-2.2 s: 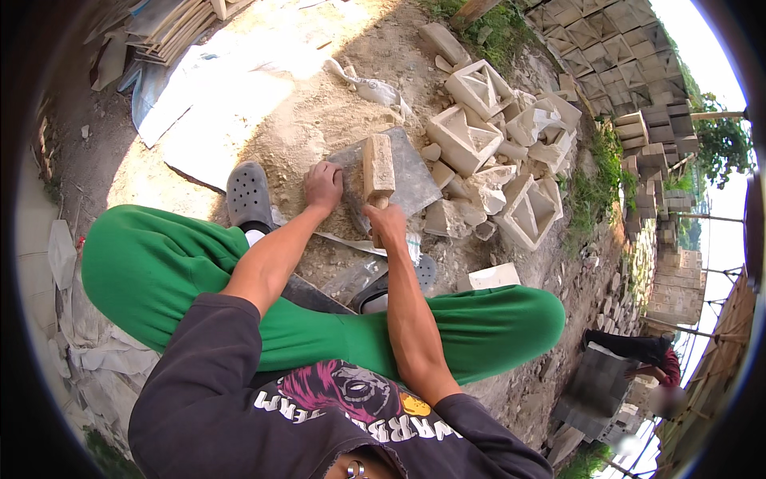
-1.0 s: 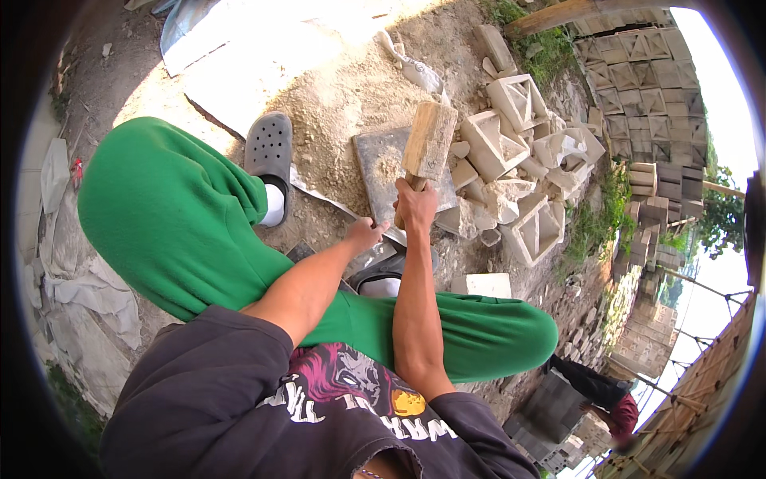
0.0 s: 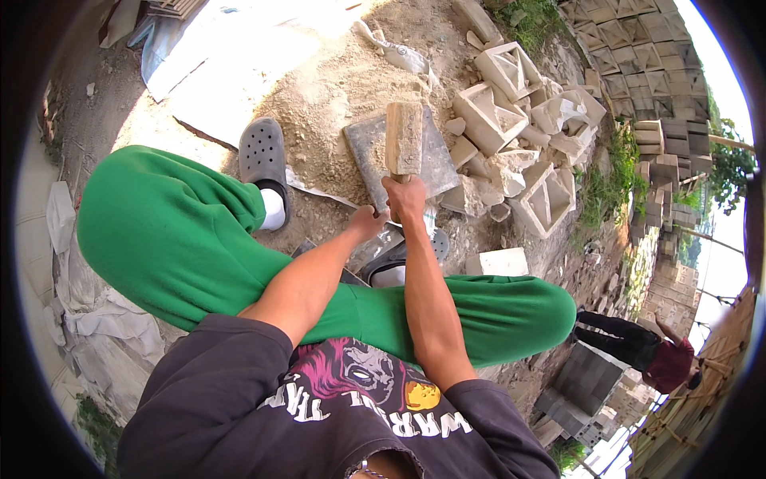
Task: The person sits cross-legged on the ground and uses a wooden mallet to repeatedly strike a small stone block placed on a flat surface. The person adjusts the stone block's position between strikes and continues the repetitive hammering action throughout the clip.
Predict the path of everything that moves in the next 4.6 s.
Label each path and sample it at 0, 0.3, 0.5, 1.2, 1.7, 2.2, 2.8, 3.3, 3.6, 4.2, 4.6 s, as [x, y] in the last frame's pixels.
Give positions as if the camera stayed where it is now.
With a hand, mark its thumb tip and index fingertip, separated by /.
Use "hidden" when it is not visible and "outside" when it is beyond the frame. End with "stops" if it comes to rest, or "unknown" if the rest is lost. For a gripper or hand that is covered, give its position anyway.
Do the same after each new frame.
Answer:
wooden mallet: [403, 140] [400, 133] [389, 139] [394, 141] [402, 140] [368, 152] [396, 145] [483, 123] [509, 137] [474, 145] [446, 153]
gray square slab: [400, 160] [400, 160] [400, 160] [400, 160] [400, 160] [400, 160] [400, 160] [388, 144] [415, 114] [400, 134] [395, 118]
left hand: [388, 214]/[373, 225] [386, 219]/[373, 225] [386, 219]/[374, 226] [373, 203]/[365, 213] [374, 191]/[373, 204] [353, 184]/[366, 195] [364, 182]/[371, 196] [372, 160]/[375, 169] [372, 114]/[380, 124] [380, 143]/[383, 153] [380, 120]/[385, 131]
right hand: [385, 181]/[391, 187] [386, 178]/[391, 185] [378, 182]/[386, 187] [382, 184]/[388, 193] [384, 181]/[387, 190] [374, 196]/[383, 195] [383, 190]/[388, 198] [447, 159]/[446, 164] [466, 159]/[462, 163] [436, 172]/[433, 176] [411, 193]/[418, 188]

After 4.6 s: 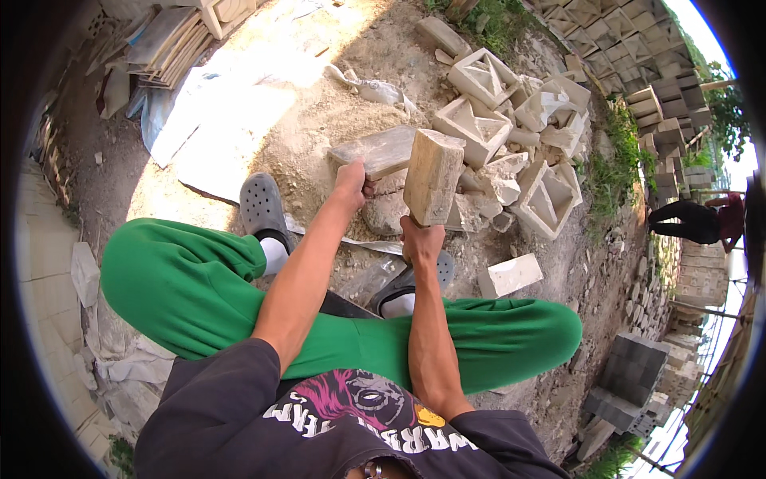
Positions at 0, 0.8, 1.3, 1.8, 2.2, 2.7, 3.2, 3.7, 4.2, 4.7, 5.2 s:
wooden mallet: [433, 176] [461, 164] [408, 187] [408, 195] [413, 193] [413, 183] [414, 179] [402, 175] [393, 162] stops
gray square slab: [377, 152] [383, 187] [392, 186] stops
small stone fragment: hidden hidden hidden hidden hidden [371, 161] [369, 184] stops
left hand: [364, 157]/[370, 166] [368, 219]/[358, 236] [352, 105]/[344, 101] [357, 98]/[348, 95] [354, 99]/[348, 96] [370, 159]/[370, 155] [369, 184]/[367, 177] [369, 186]/[366, 181] [363, 188]/[363, 187] stops
right hand: [405, 221]/[413, 215] [428, 203]/[428, 210] [388, 222]/[389, 231] [388, 226]/[390, 237] [391, 227]/[395, 234] [392, 219]/[395, 225] [390, 215]/[393, 222] [385, 214]/[391, 218] [379, 205]/[389, 204] stops

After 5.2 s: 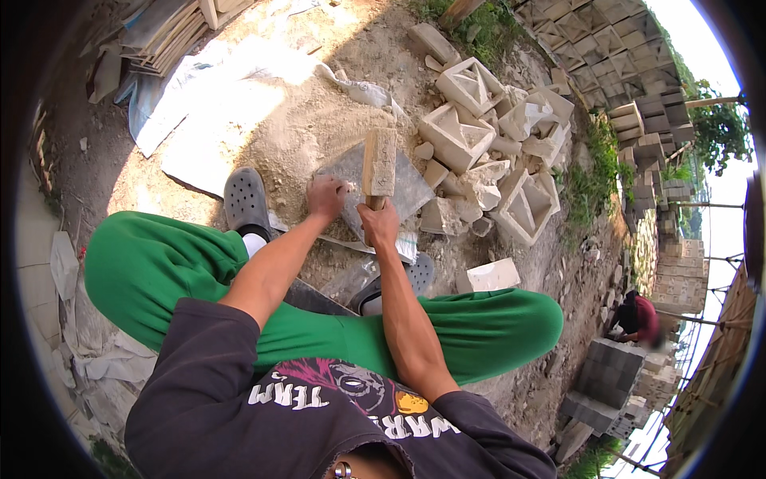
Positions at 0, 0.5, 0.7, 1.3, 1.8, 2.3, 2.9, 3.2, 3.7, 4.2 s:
wooden mallet: [379, 163] [383, 157] [361, 176] [360, 178] [367, 180] [363, 177] [358, 179] [364, 177] [369, 163] [362, 178]
right hand: [362, 206]/[371, 205] [362, 203]/[370, 203] [355, 215]/[363, 215] [356, 219]/[364, 218] [356, 223]/[364, 226] [355, 219]/[362, 222] [348, 224]/[354, 225] [345, 218]/[349, 221] [352, 204]/[356, 207] [352, 219]/[359, 223]

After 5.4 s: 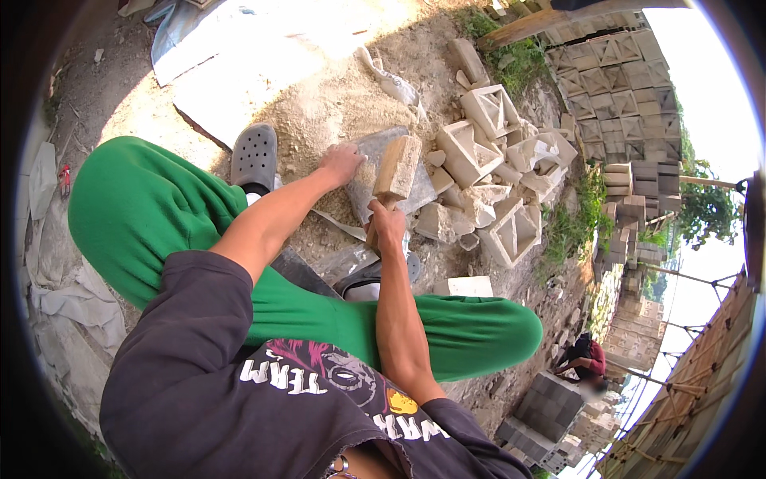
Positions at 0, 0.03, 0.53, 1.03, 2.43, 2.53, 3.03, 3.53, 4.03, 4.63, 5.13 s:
wooden mallet: [397, 169] [400, 168] [395, 172] [376, 170] [378, 166] [389, 156] [397, 165] [379, 168] [370, 169] [389, 167] [445, 183]
left hand: [356, 167]/[364, 158] [356, 167]/[364, 159] [361, 175]/[366, 170] [346, 164]/[347, 162] [349, 166]/[349, 162] [347, 166]/[348, 163] [359, 174]/[359, 173] [345, 161]/[345, 156] [339, 151]/[339, 146] [355, 198]/[348, 206] [368, 187]/[365, 207]
right hand: [371, 205]/[375, 209] [373, 204]/[377, 208] [371, 205]/[373, 211] [359, 205]/[363, 212] [355, 205]/[359, 211] [363, 193]/[365, 199] [372, 202]/[373, 210] [359, 206]/[362, 215] [353, 208]/[358, 213] [365, 202]/[370, 211] [410, 203]/[407, 210]

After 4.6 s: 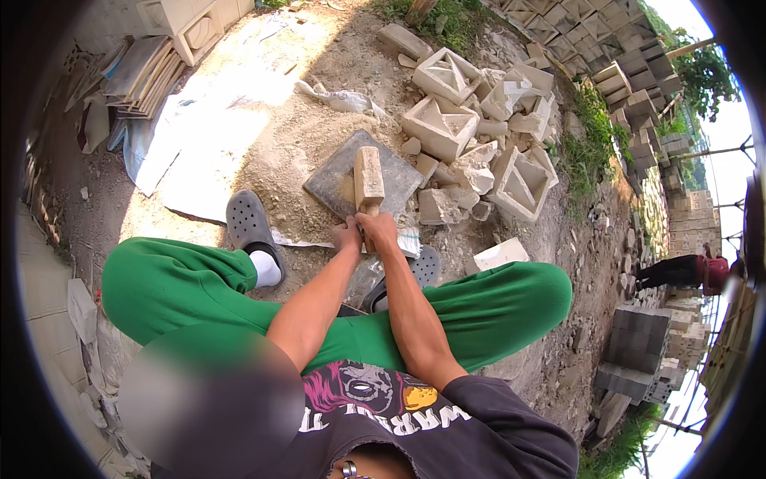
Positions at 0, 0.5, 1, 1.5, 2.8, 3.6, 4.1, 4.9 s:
wooden mallet: [369, 177] [425, 168] [464, 165] [448, 171] [373, 200] [379, 198] [392, 192] [408, 186]
gray square slab: [360, 183] [361, 180] [387, 123] [372, 183] [372, 193] stops
pale stone chunk: hidden hidden hidden hidden hidden [472, 119] [411, 131] [345, 187]
left hand: [354, 218]/[353, 226] [357, 203]/[364, 223] [341, 128]/[340, 139] [375, 209]/[376, 231] [472, 153]/[472, 136] [461, 143]/[476, 133] [408, 144]/[402, 127] [345, 197]/[340, 178]
right hand: [360, 218]/[370, 224] [398, 202]/[400, 210] [431, 189]/[428, 197] [415, 196]/[412, 205] [344, 214]/[347, 220] [346, 209]/[346, 215] [353, 206]/[354, 210] [383, 215]/[391, 222]

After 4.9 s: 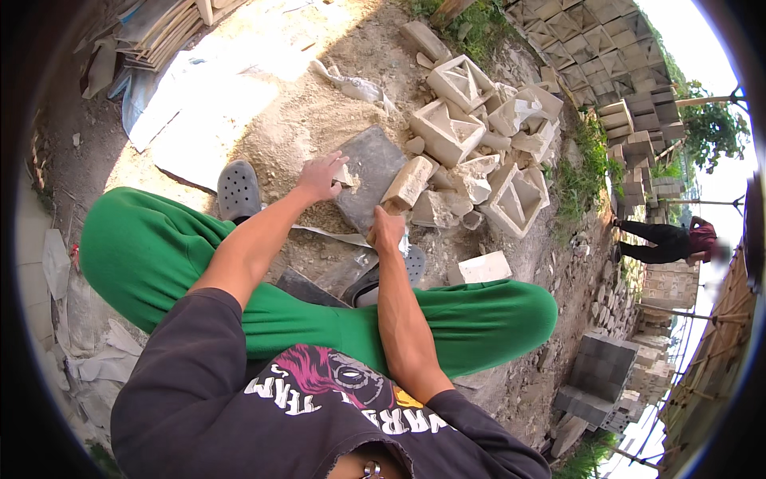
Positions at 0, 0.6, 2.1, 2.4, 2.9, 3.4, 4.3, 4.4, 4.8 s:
wooden mallet: [407, 184] [405, 166] [383, 147] [368, 167] [367, 169] [362, 170] [365, 170] [362, 170] [369, 166]
left hand: [342, 185]/[340, 164] [342, 187]/[339, 166] [335, 188]/[335, 168] [337, 186]/[335, 167] [336, 185]/[335, 167] [334, 188]/[332, 169] [337, 191]/[331, 168] [336, 191]/[330, 168] [338, 194]/[324, 180]
right hand: [377, 209]/[384, 218] [368, 199]/[376, 203] [359, 190]/[366, 191] [358, 209]/[366, 208] [356, 208]/[365, 208] [353, 210]/[361, 207] [343, 211]/[351, 212] [341, 211]/[350, 213] [346, 205]/[350, 211]

